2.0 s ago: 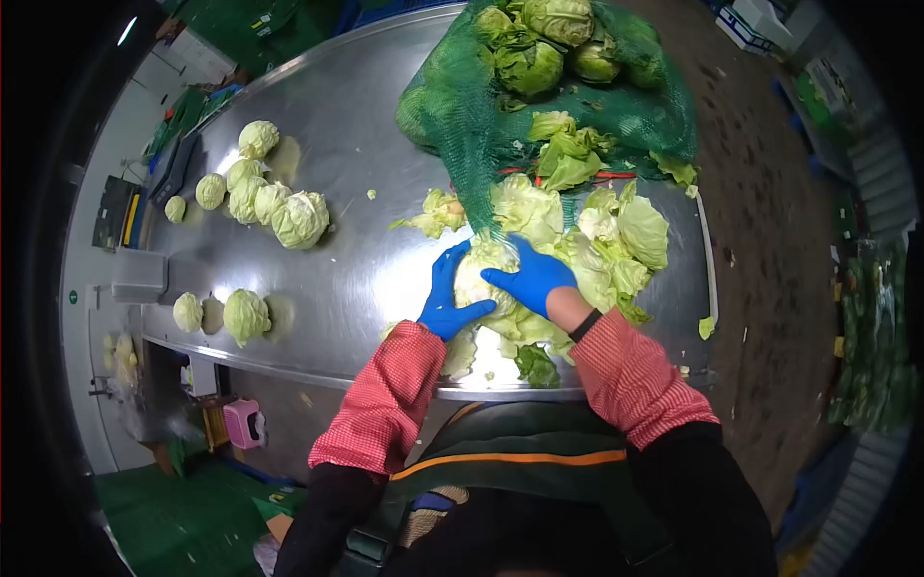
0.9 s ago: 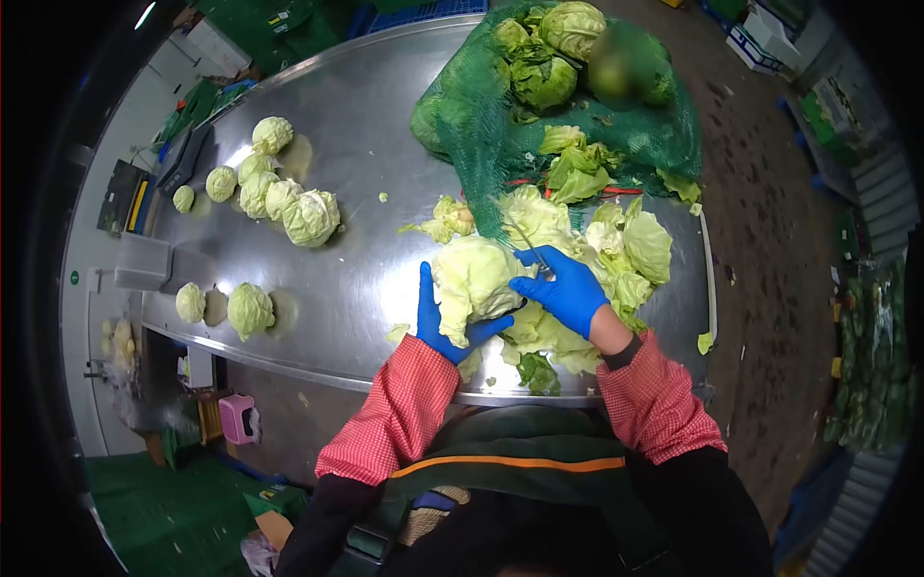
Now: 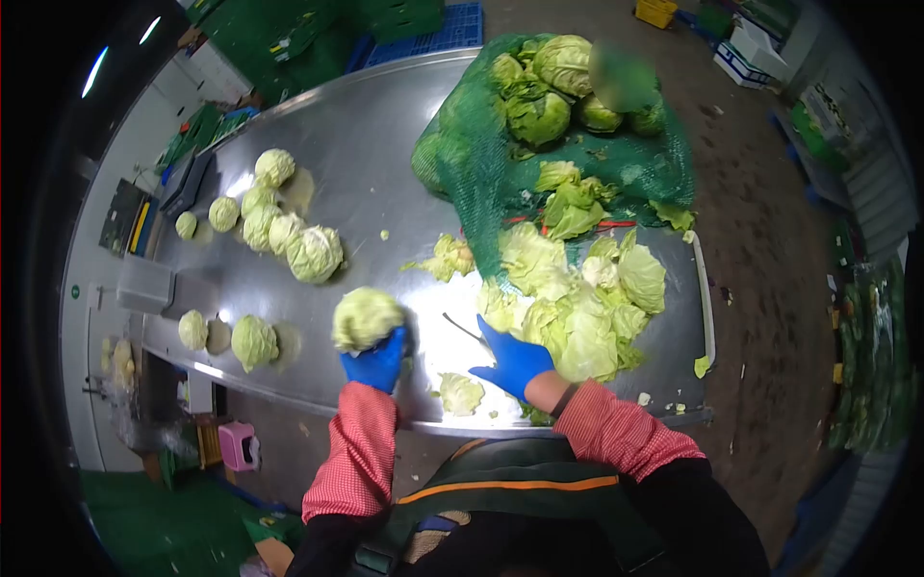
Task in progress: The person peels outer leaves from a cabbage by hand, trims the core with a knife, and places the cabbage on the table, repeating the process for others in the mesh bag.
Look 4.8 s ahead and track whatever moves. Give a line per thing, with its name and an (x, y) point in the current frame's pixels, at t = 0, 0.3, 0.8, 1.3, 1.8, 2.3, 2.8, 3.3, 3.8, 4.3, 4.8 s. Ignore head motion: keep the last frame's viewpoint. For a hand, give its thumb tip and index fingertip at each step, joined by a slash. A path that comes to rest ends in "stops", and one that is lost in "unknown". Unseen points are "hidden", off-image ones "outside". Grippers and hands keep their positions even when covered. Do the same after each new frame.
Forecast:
pale trimmed cabbage: (367, 320) (309, 319) stops
medium green cabbage: hidden hidden hidden (488, 153) (486, 178) (513, 215) (499, 300) (532, 290) (497, 310) (492, 312) (503, 305)
curved knife: (471, 335) (551, 298) (615, 265) (577, 179) (515, 164) (553, 185) (539, 304) (535, 301) (531, 298) (525, 311) (551, 288)
pile of loose cabbage leaves: (577, 307) (592, 285) (634, 272) (644, 278) stops
left hand: (392, 320)/(378, 300) (453, 226)/(449, 220) (420, 145)/(415, 153) (380, 156)/(388, 158) (486, 147)/(474, 131) (486, 210)/(470, 183) (505, 323)/(463, 263) (546, 317)/(500, 257) (496, 305)/(466, 275) (491, 299)/(464, 276) (505, 293)/(481, 271)
right hand: (476, 371)/(484, 319) (556, 334)/(566, 292) (615, 297)/(633, 267) (560, 194)/(566, 175) (510, 162)/(508, 179) (543, 224)/(553, 201) (549, 330)/(545, 313) (571, 312)/(571, 308) (522, 315)/(539, 313) (543, 331)/(553, 334) (551, 306)/(559, 311)

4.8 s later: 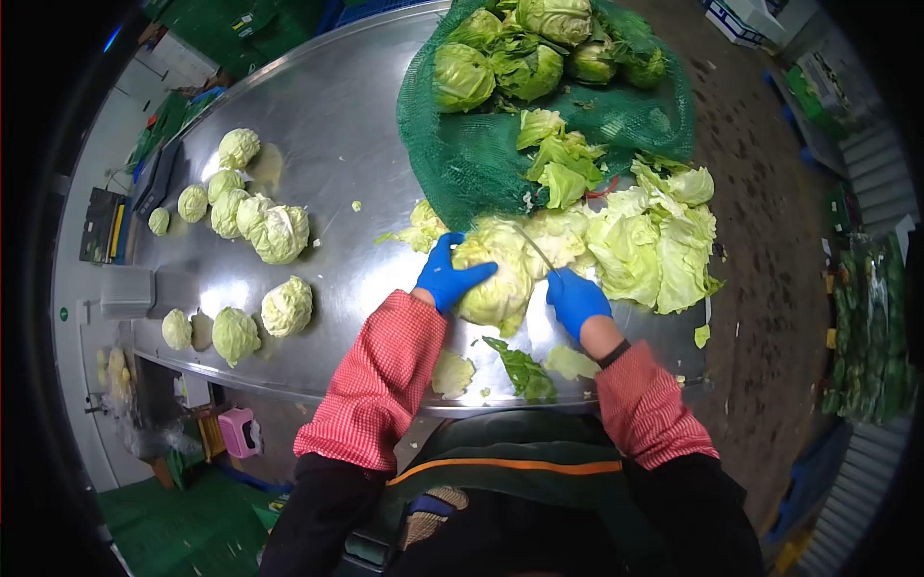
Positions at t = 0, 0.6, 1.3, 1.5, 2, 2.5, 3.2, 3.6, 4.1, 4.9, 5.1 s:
medium green cabbage: (491, 277) (476, 307) (496, 301) (481, 304) (491, 312) (486, 315) (488, 305) (517, 284) (534, 278) (533, 285) (531, 298)
curved knife: (543, 257) (536, 261) (528, 265) (562, 263) (519, 253) (470, 265) (516, 283) (538, 292) (550, 279) (568, 259) (586, 246)
left hand: (492, 266)/(464, 241) (473, 323)/(434, 275) (498, 312)/(480, 253) (476, 318)/(457, 260) (486, 334)/(461, 260) (478, 344)/(450, 263) (486, 341)/(443, 289) (531, 305)/(489, 245) (554, 297)/(505, 248) (540, 325)/(502, 265) (540, 331)/(504, 270)
right hand: (544, 277)/(553, 281) (534, 258)/(547, 242) (526, 300)/(537, 283) (550, 298)/(551, 291) (519, 267)/(526, 259) (490, 303)/(485, 266) (512, 310)/(525, 266) (557, 323)/(562, 320) (569, 290)/(582, 290) (564, 273)/(575, 258) (583, 259)/(590, 258)

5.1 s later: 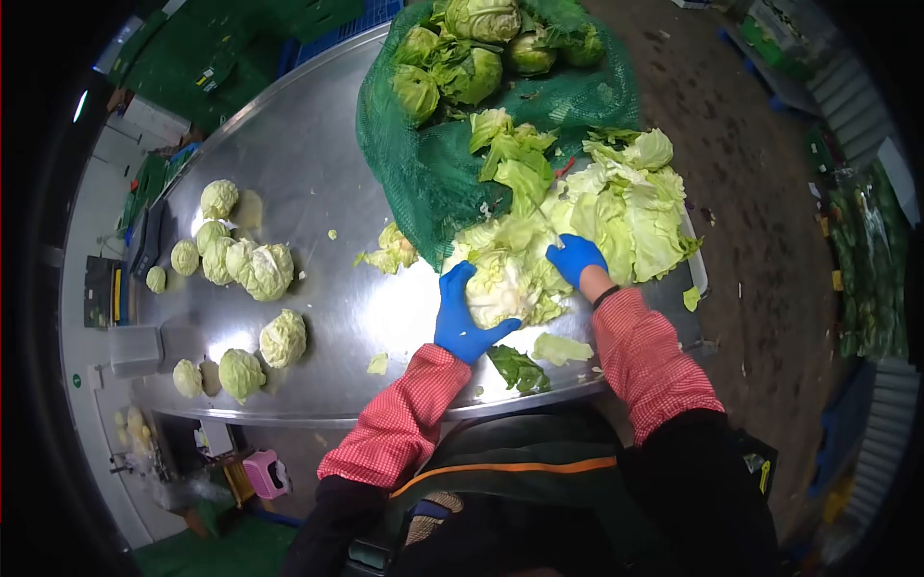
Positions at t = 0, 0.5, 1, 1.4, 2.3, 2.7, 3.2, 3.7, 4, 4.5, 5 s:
medium green cabbage: (501, 290) (485, 274) (488, 283) (504, 281) (510, 265) (497, 295) (489, 280) (496, 279) (498, 274) (476, 274) (473, 272)
curved knife: (552, 231) (549, 263) (546, 297) (534, 245) hidden hidden (550, 260) (541, 263) hidden hidden hidden
left hand: (514, 320)/(468, 267) (484, 292)/(448, 254) (476, 298)/(458, 247) (485, 279)/(459, 241) (519, 284)/(476, 229) (507, 327)/(464, 268) (488, 299)/(443, 252) (470, 276)/(439, 253) (520, 306)/(474, 262) (492, 289)/(434, 249) (496, 296)/(440, 248)
right hand: (550, 244)/(559, 242) (506, 273)/(536, 251) (538, 317)/(546, 302) (529, 269)/(539, 255) (532, 265)/(549, 253) (527, 244)/(540, 230) (538, 299)/(550, 273) (526, 304)/(541, 267) (523, 303)/(541, 269) (525, 299)/(541, 269) (517, 293)/(537, 267)

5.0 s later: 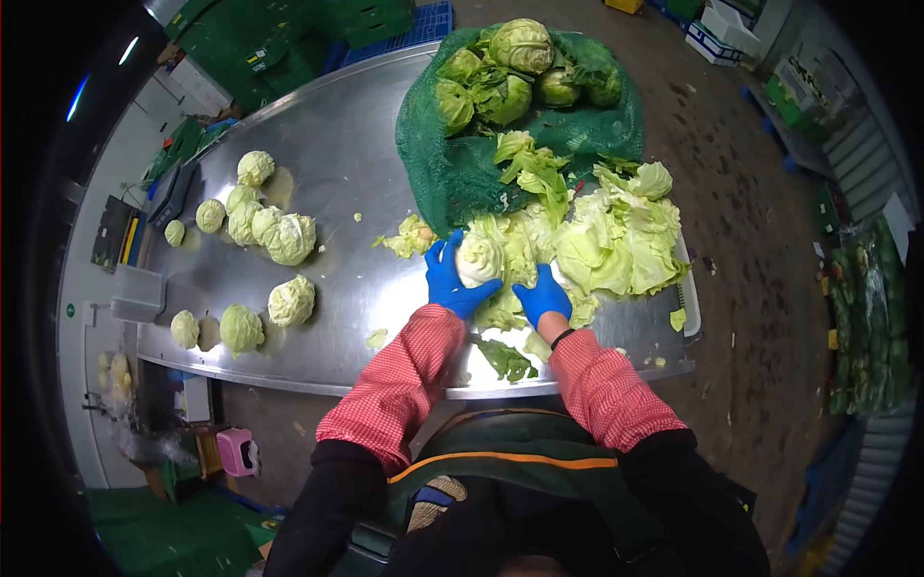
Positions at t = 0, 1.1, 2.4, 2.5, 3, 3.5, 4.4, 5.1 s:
medium green cabbage: (481, 260) (451, 252) (487, 279) (487, 285) (485, 277) (478, 268) (462, 273) (385, 295)
curved knife: hidden hidden (519, 237) (518, 243) (530, 250) (508, 205) hidden (460, 277)
left hand: (497, 284)/(455, 233) (422, 243)/(439, 229) (492, 311)/(470, 229) (494, 322)/(481, 236) (481, 294)/(461, 230) (424, 246)/(486, 242) (417, 254)/(462, 250) (382, 296)/(353, 270)
right hand: (516, 288)/(538, 269) (518, 266)/(535, 236) (526, 246)/(515, 269) (530, 260)/(516, 273) (532, 284)/(516, 279) (509, 266)/(516, 215) (546, 246)/(565, 205) (451, 296)/(455, 277)

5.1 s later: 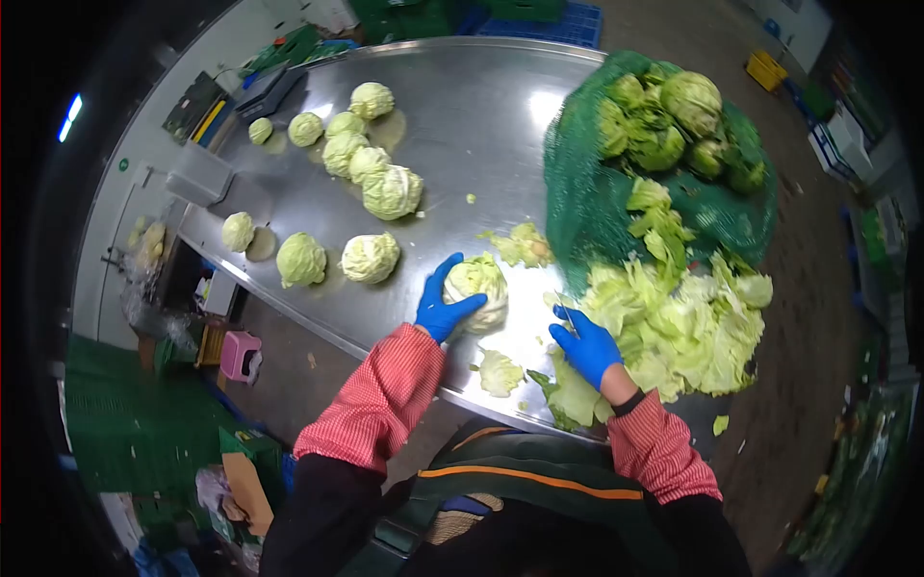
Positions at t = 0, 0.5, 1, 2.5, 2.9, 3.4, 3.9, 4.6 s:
medium green cabbage: (475, 294) (365, 230) (343, 231) stops
large green cabbage: (609, 130) (609, 130) (609, 130) (593, 316) (604, 310) (603, 318) (549, 326) (545, 339)
curved knife: (566, 316) (575, 300) (697, 199) (634, 314) (619, 311) (608, 323) (594, 338) (586, 306)
left hand: (480, 302)/(457, 260) (382, 239)/(351, 202) (630, 171)/(625, 183) (602, 334)/(577, 256) (615, 335)/(595, 259) (613, 333)/(599, 261) (548, 298)/(524, 273) (533, 340)/(504, 298)
right hand: (551, 333)/(559, 312) (574, 340)/(596, 297) (687, 217)/(675, 225) (637, 349)/(643, 318) (627, 347)/(627, 344) (628, 363)/(628, 360) (598, 358)/(604, 343) (571, 347)/(593, 310)

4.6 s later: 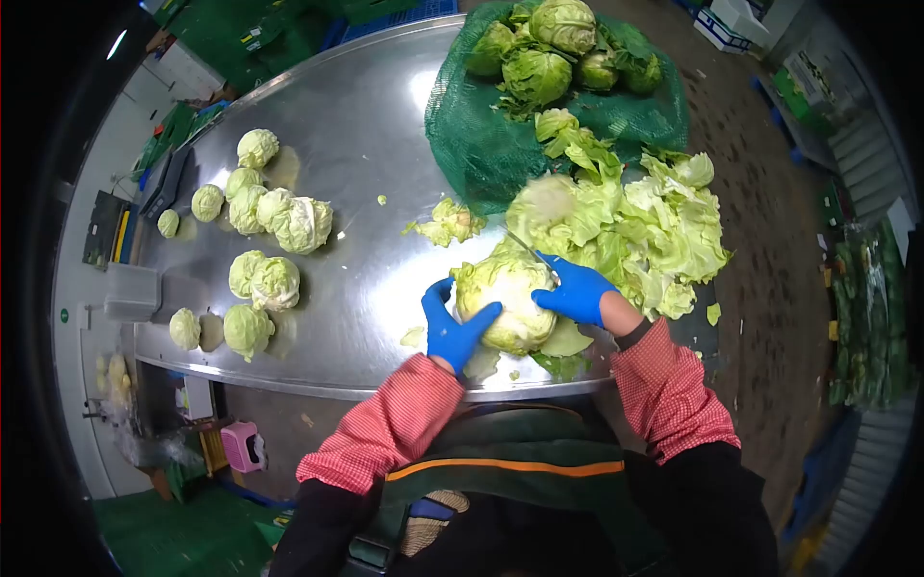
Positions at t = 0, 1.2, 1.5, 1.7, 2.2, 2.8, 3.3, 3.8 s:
large green cabbage: (505, 301) (509, 307) (530, 307) (554, 303) (564, 280) (537, 289) (565, 274) (563, 286)
curved knife: (531, 252) (587, 249) (560, 217) (567, 220) (585, 227) (604, 235) (600, 293) (604, 251)
left hand: (494, 307)/(449, 279) (489, 301)/(470, 269) (516, 331)/(491, 261) (555, 327)/(548, 251) (573, 288)/(538, 226) (538, 305)/(494, 252) (576, 283)/(554, 219) (576, 304)/(557, 243)
right hand: (533, 298)/(541, 254) (576, 283)/(582, 272) (551, 248)/(568, 225) (585, 250)/(590, 243) (614, 280)/(607, 281) (591, 261)/(609, 251) (602, 314)/(608, 294) (603, 277)/(616, 277)

